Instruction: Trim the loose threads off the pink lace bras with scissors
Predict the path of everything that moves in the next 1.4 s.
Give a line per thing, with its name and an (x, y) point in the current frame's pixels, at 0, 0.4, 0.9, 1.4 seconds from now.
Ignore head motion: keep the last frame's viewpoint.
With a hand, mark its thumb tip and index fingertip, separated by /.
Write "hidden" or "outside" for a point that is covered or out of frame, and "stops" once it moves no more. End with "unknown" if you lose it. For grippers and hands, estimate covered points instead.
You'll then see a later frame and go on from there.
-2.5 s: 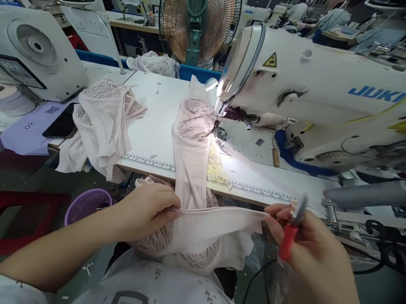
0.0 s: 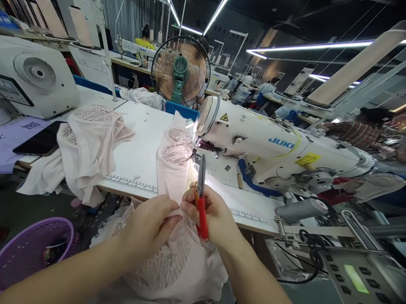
pink lace bra: (174, 258) (170, 251) (167, 242) (171, 239)
red-handled scissors: (202, 201) (201, 199) (202, 238) (212, 252)
left hand: (175, 214)/(178, 216) (174, 205)/(171, 214) (164, 197)/(164, 199) (156, 194)/(154, 196)
right hand: (178, 207)/(191, 204) (180, 208)/(190, 204) (187, 240)/(194, 240) (197, 242)/(207, 249)

